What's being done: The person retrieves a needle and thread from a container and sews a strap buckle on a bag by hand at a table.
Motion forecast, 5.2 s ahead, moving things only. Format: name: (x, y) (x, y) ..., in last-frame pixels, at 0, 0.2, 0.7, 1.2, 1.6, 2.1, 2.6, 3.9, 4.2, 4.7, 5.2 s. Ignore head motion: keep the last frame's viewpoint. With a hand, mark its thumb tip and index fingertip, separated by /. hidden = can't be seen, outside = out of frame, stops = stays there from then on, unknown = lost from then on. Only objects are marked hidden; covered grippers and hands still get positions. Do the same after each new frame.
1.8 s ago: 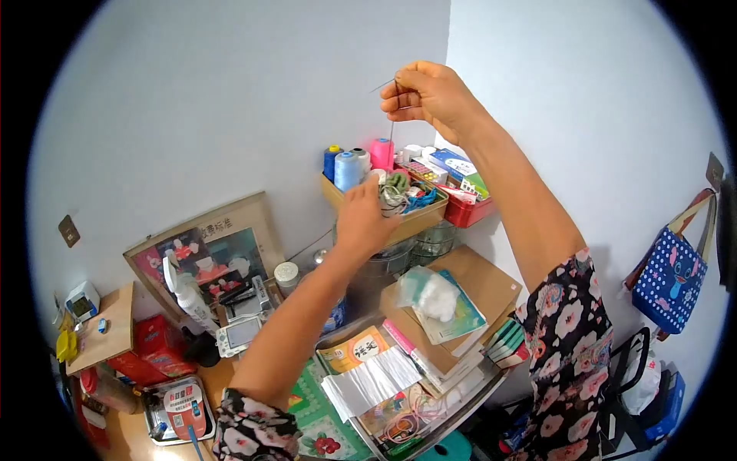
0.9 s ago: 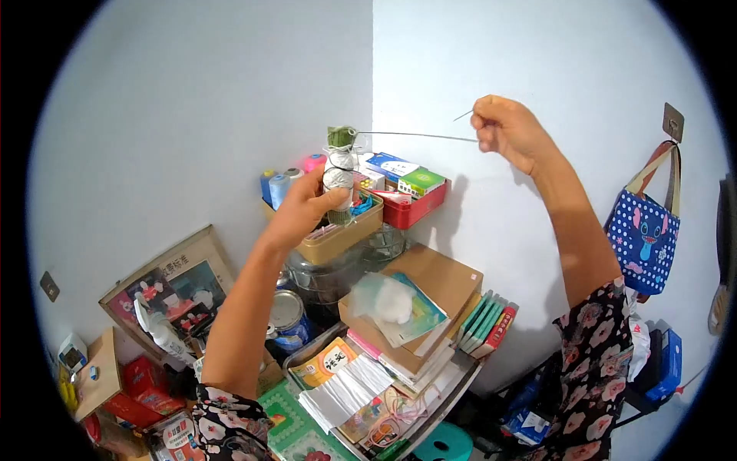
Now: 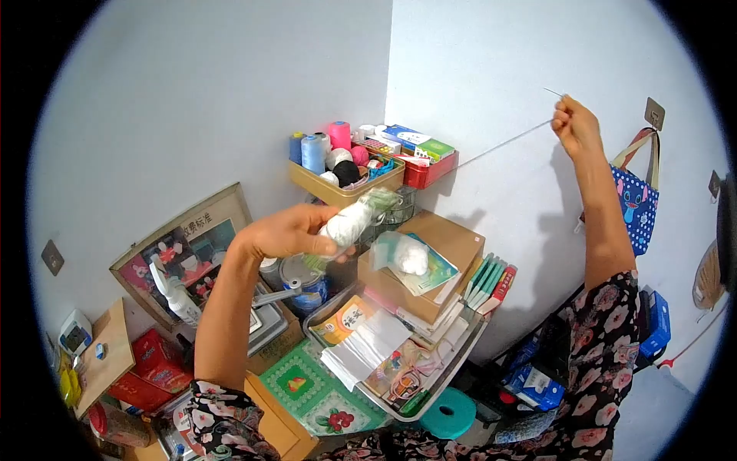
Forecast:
sewing needle with black thread: (555, 93) (617, 118) (662, 164) (612, 204) (588, 215) (438, 266) (300, 413) outside outside outside hidden
green spool wound with white thread: (351, 221) (306, 248) (368, 137) (377, 158) (377, 166) hidden hidden hidden hidden hidden hidden
left hand: (340, 252)/(355, 232) (293, 275)/(303, 257) (364, 162)/(357, 150) (365, 155)/(363, 158) (361, 164)/(360, 167) (426, 288)/(430, 267) (115, 447)/(115, 447) unknown
right hand: (562, 95)/(563, 101) (616, 120)/(619, 124) (671, 165)/(666, 173) (617, 205)/(616, 215) (590, 223)/(590, 231) (444, 259)/(442, 268) (308, 413)/(311, 414) outside outside outside unknown

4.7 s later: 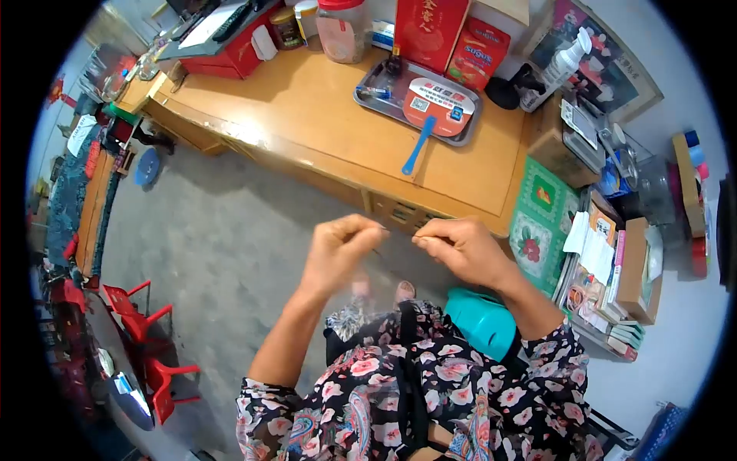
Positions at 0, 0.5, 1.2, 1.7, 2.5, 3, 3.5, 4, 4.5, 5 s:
sewing needle with black thread: (409, 236) (256, 179) (200, 220) (329, 234) (339, 266) (378, 270) (341, 300) hidden hidden hidden
left hand: (378, 232)/(382, 235) (249, 187)/(259, 182) (170, 254)/(182, 243) (337, 285)/(344, 286) (314, 270)/(325, 275) (326, 280)/(334, 285) (339, 312)/(328, 266) (350, 371)/(352, 366) (363, 370)/(366, 366) (376, 341)/(367, 336)
right hand: (426, 247)/(420, 242) outside (276, 285)/(262, 271) (330, 224)/(320, 219) (357, 274)/(373, 267) (399, 277)/(407, 266) (357, 304)/(349, 298) (359, 323)/(361, 331) (360, 337)/(367, 341) (378, 311)/(384, 318)

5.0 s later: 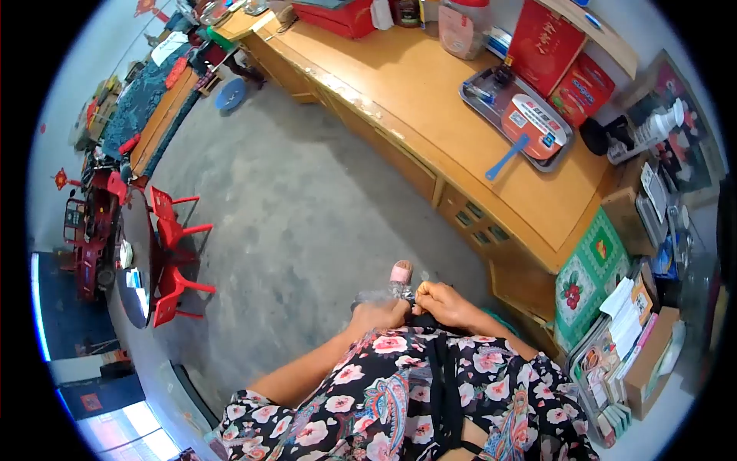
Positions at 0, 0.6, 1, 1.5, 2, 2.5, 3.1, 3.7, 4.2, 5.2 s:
black bag with buckle strap: hidden (439, 315) (438, 317) (437, 315) (435, 325) (437, 326) (436, 325) (446, 316) (434, 312) (407, 316)
left hand: (404, 322)/(399, 314) (429, 309)/(429, 312) (428, 319)/(430, 320) (420, 321)/(427, 320) (419, 344)/(434, 336) (421, 336)/(423, 328) (286, 307)/(273, 307) (435, 316)/(426, 321) (407, 319)/(411, 322) (388, 314)/(388, 320)
right hand: (418, 295)/(420, 304) (433, 279)/(432, 283) (434, 278)/(433, 283) (469, 278)/(463, 283) (437, 313)/(439, 311) (440, 300)/(440, 304) (443, 300)/(442, 304) (447, 281)/(446, 284) (438, 277)/(436, 278) (407, 288)/(406, 292)

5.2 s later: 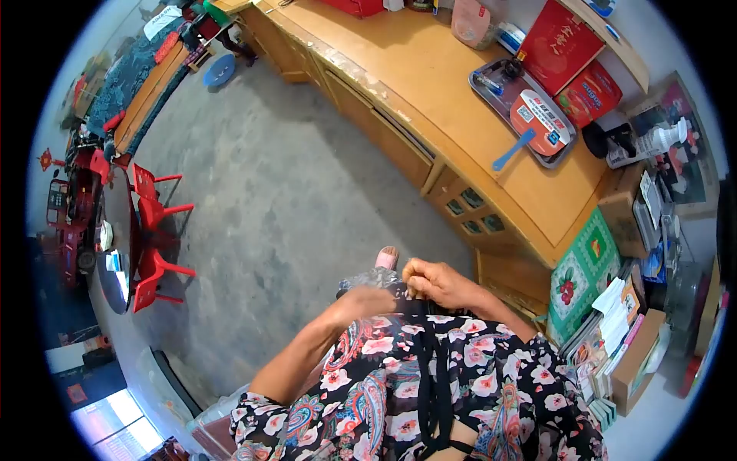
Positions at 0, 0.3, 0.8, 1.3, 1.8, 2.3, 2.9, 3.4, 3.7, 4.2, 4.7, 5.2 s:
black bag with buckle strap: (412, 307) (403, 310) (404, 316) (406, 320) (406, 309) (404, 308) (405, 308) (399, 313) (395, 313) (333, 291) (248, 267) (184, 247)
left hand: (391, 304)/(392, 311) (385, 310)/(387, 313) (385, 319)/(386, 321) (382, 323)/(385, 315) (389, 305)/(390, 308) (387, 300)/(389, 303) (388, 303)/(390, 307) (382, 308)/(385, 311) (378, 313)/(381, 315) (317, 294)/(321, 300) (238, 280)/(245, 281) (180, 248)/(188, 245)
right hand: (414, 277)/(412, 281) (411, 300)/(403, 298) (421, 303)/(418, 302) (400, 306)/(396, 309) (412, 309)/(408, 310) (415, 308)/(412, 310) (418, 305)/(415, 308) (411, 315)/(409, 318) (408, 309)/(407, 311) (357, 303)/(344, 287) (259, 259)/(252, 253) (200, 196)/(201, 191)

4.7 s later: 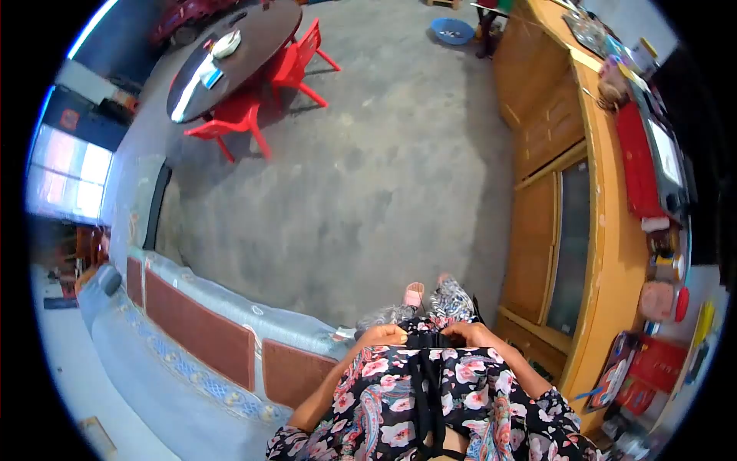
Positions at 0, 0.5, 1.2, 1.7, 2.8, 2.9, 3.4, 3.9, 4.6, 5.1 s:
black bag with buckle strap: (426, 339) (363, 233) (296, 115) (227, 83) (232, 27) (244, 9) outside outside outside outside
left hand: (403, 337)/(406, 340) (357, 228)/(365, 231) (283, 123)/(288, 125) (220, 85)/(224, 85) (198, 29)/(197, 32) (204, 4)/(203, 9) outside outside outside outside
right hand: (449, 351)/(442, 334) (443, 224)/(444, 216) (358, 112)/(362, 114) (326, 82)/(331, 82) (342, 49)/(343, 50) (348, 47)/(349, 49) (378, 3)/(379, 5) outside outside outside

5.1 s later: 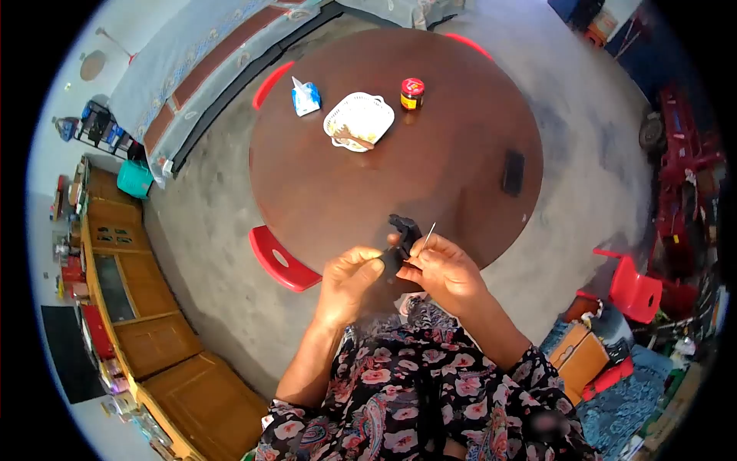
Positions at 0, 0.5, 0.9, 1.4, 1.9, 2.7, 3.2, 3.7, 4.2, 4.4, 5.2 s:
sewing needle with black thread: (430, 235) (337, 175) (331, 187) (347, 209) (340, 214) (333, 215) (319, 210) (300, 201) (465, 60) (551, 22) (320, 221)
black bag with buckle strap: (394, 256) (336, 200) (338, 214) (333, 215) (331, 215) (329, 216) (327, 218) (340, 215) (311, 240) (312, 243) (325, 229)
left hand: (375, 259)/(381, 258) (336, 218)/(343, 216) (339, 218)/(345, 218) (327, 217)/(331, 214) (322, 214)/(329, 215) (328, 221)/(333, 225) (327, 228)/(329, 228) (339, 226)/(339, 228) (305, 237)/(306, 236) (304, 240)/(306, 238) (319, 232)/(320, 228)
right hand: (426, 253)/(419, 254) (341, 187)/(338, 187) (336, 194)/(335, 194) (362, 212)/(358, 208) (352, 214)/(348, 211) (341, 218)/(335, 215) (331, 213)/(324, 205) (308, 195)/(305, 189) (471, 39)/(464, 39) (559, 25)/(549, 23) (337, 219)/(333, 216)

